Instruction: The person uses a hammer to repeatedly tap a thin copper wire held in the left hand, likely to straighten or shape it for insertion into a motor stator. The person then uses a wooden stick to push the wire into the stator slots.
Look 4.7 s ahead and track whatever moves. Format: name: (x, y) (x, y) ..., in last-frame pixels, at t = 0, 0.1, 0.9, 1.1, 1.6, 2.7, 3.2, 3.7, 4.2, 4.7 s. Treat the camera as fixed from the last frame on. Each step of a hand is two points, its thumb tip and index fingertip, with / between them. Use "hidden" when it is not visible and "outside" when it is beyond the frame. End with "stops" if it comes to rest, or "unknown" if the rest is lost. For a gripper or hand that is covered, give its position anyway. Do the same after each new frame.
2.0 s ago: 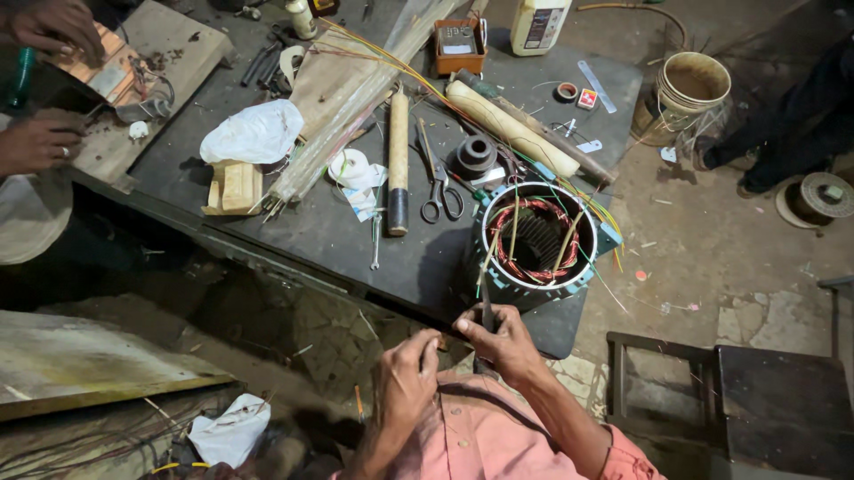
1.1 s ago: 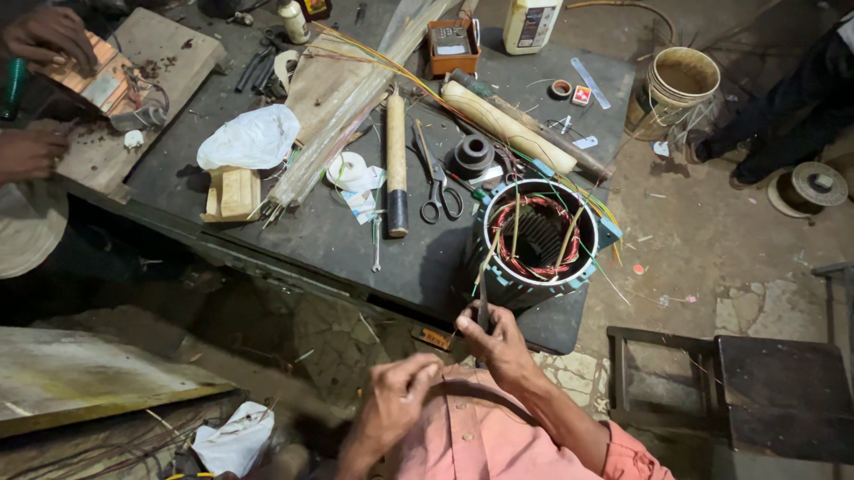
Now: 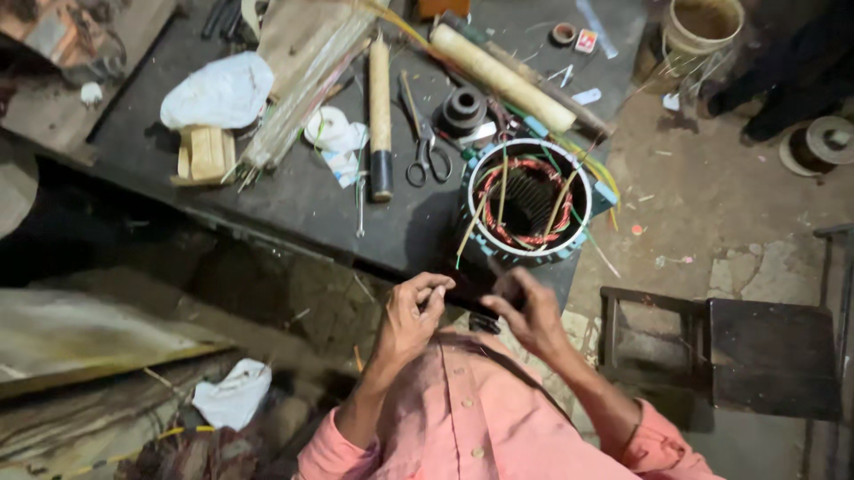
thin metal scraping blade: (504, 277) (510, 277) (462, 301) (461, 292) (460, 274) (456, 266) (494, 272) (445, 309) (439, 292) (444, 282)
left hand: (441, 286)/(447, 281) (432, 296)/(437, 287) (426, 332)/(436, 332) (425, 330)/(437, 332) (421, 333)/(434, 333) (413, 339)/(427, 333) (409, 330)/(417, 316) (416, 348)/(424, 320) stops
right hand: (485, 298)/(499, 288) (511, 291)/(516, 284) (456, 333)/(464, 308) (465, 311)/(466, 299) (469, 294)/(467, 286) (437, 344)/(465, 310) (507, 291)/(507, 271) (473, 341)/(450, 294) (455, 343)/(452, 284) (455, 325)/(448, 284)

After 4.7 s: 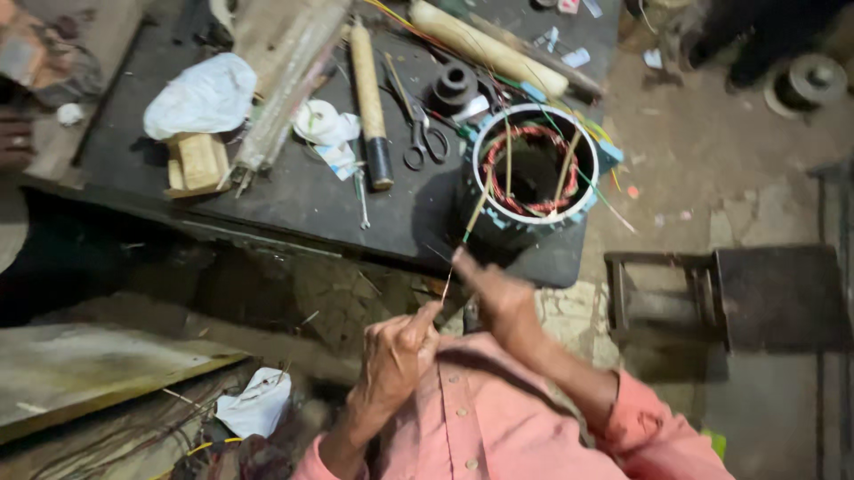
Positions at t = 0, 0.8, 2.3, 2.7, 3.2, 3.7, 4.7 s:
thin metal scraping blade: (454, 263) (483, 266) (449, 238) (423, 283) (435, 272) (449, 246) (472, 244)
left hand: (430, 328)/(434, 304) (432, 306)/(434, 292) (421, 300)/(435, 292) (419, 299)/(431, 291) (419, 304)/(433, 292) (419, 304)/(434, 294) (425, 321)/(430, 290)
right hand: (470, 305)/(459, 265) (491, 269)/(488, 244) (440, 317)/(454, 244) (451, 315)/(431, 259) (465, 318)/(448, 259) (432, 341)/(457, 251) (505, 280)/(471, 246)

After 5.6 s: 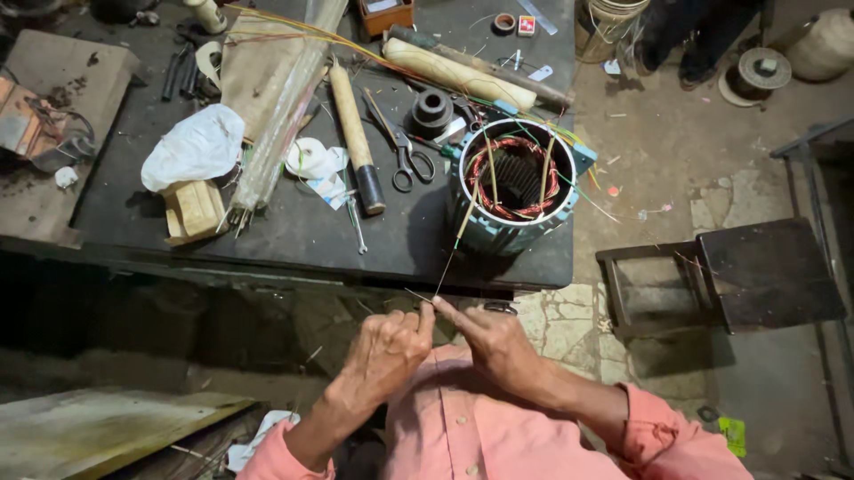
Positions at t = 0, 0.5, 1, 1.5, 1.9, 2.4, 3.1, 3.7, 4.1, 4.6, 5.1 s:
thin metal scraping blade: (431, 301) (444, 275) (448, 253) (440, 290) (451, 254) (448, 278) (489, 250) (503, 245) (434, 296) (436, 291) (449, 257)
left hand: (417, 334)/(425, 303) (418, 333)/(424, 302) (421, 337)/(423, 305) (418, 334)/(424, 303) (423, 336)/(427, 308) (421, 339)/(425, 309) (446, 316)/(462, 308) (429, 303)/(431, 289) (430, 332)/(429, 300) (419, 328)/(426, 301) (418, 322)/(425, 299)
right hand: (474, 318)/(439, 281) (451, 342)/(451, 272) (480, 302)/(455, 264) (474, 313)/(439, 282) (488, 299)/(459, 260) (458, 320)/(449, 281) (512, 289)/(498, 253) (531, 287)/(514, 240) (482, 316)/(441, 279) (468, 317)/(448, 271) (468, 303)/(453, 259)

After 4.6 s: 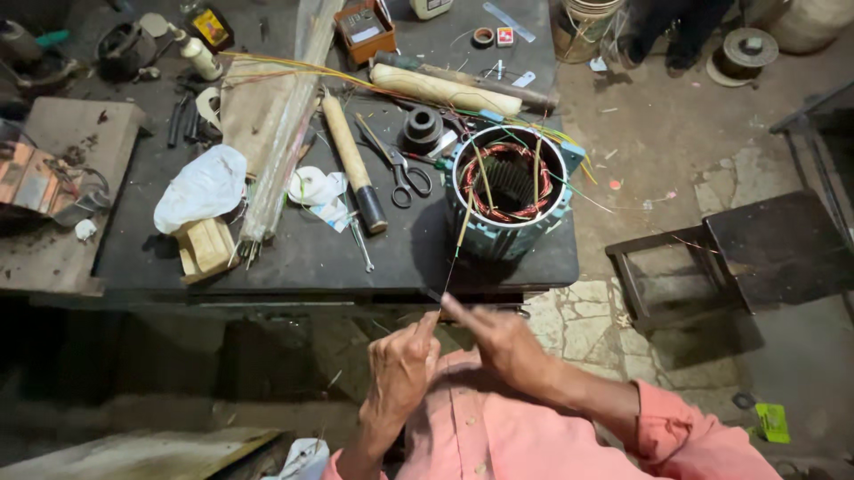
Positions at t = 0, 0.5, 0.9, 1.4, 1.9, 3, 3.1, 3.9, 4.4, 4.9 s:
thin metal scraping blade: (443, 301) (452, 267) (436, 308) (447, 286) (449, 260) (445, 251) (425, 302) (462, 273) (446, 306) (438, 301)
left hand: (431, 339)/(434, 312) (429, 334)/(434, 311) (427, 329)/(433, 309) (432, 321)/(437, 304) (431, 323)/(443, 313) (425, 325)/(438, 311) (413, 313)/(424, 299) (450, 345)/(447, 317) (437, 343)/(440, 318) (433, 332)/(437, 315)
right hand: (478, 324)/(452, 281) (476, 310)/(456, 268) (474, 324)/(441, 286) (471, 314)/(449, 275) (467, 304)/(450, 268) (456, 303)/(447, 261) (464, 319)/(439, 281) (497, 306)/(459, 278) (491, 316)/(449, 283) (478, 316)/(447, 284)

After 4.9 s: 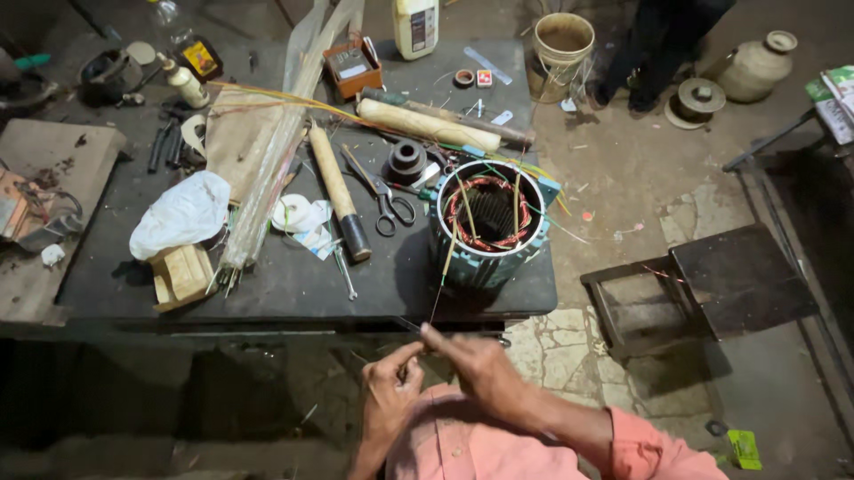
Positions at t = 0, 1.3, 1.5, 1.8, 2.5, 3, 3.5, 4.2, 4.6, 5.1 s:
thin metal scraping blade: (420, 329) (431, 307) (438, 297) (444, 300) (460, 334) (450, 291) (448, 291) (423, 335) (426, 307) (398, 301)
thin copper lead wire with yellow sleeve: (439, 289) (433, 287) (431, 286) (423, 278) (434, 281) (439, 280) (437, 288) (427, 281) (422, 274) (408, 276)
left hand: (415, 360)/(419, 344) (419, 349)/(431, 340) (412, 342)/(408, 329) (385, 352)/(386, 315) (407, 350)/(420, 344) (413, 359)/(419, 335) (411, 348)/(420, 337) (395, 345)/(407, 330) (380, 346)/(394, 330) (372, 349)/(386, 333)
right hand: (460, 344)/(429, 312) (455, 343)/(433, 304) (456, 321)/(447, 295) (453, 317)/(451, 302) (475, 340)/(458, 352) (454, 320)/(449, 305) (453, 317)/(455, 319) (437, 334)/(430, 325) (424, 310)/(435, 287) (393, 301)/(409, 268)

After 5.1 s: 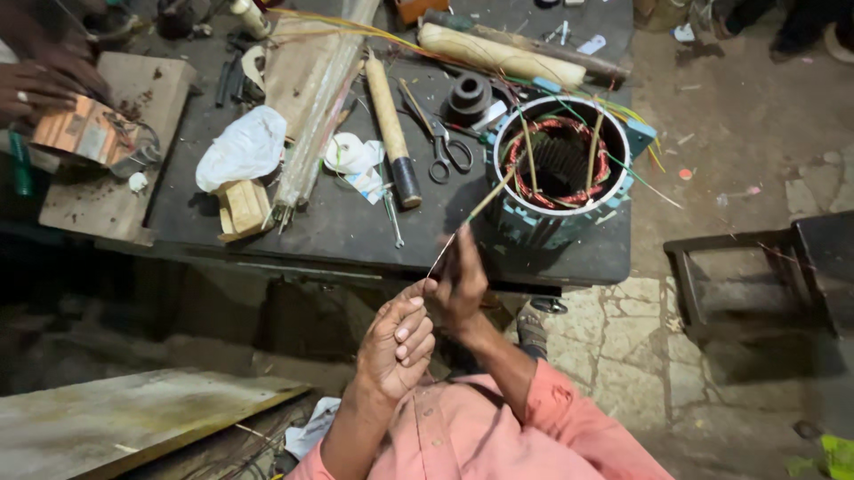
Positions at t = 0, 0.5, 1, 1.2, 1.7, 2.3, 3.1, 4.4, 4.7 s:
thin metal scraping blade: (447, 253) (442, 262) (439, 270) (450, 256) (468, 236) (453, 255) (461, 289) (475, 244) (481, 242)
thin copper lead wire with yellow sleeve: (460, 228) (467, 228) (470, 229) (471, 228) (473, 236) (475, 240) (489, 238) (478, 245) (482, 242)
left hand: (415, 300)/(431, 286) (418, 299)/(435, 285) (422, 299)/(438, 286) (423, 300)/(441, 285) (436, 302)/(453, 287) (443, 307)/(460, 291) (450, 323)/(455, 292) (453, 327)/(448, 302) (454, 331)/(455, 300)
right hand: (443, 253)/(461, 219) (447, 282)/(453, 233) (467, 309)/(451, 253) (472, 306)/(457, 243) (470, 303)/(467, 246) (457, 329)/(465, 256) (520, 303)/(478, 263) (516, 300)/(480, 268) (504, 309)/(483, 261)

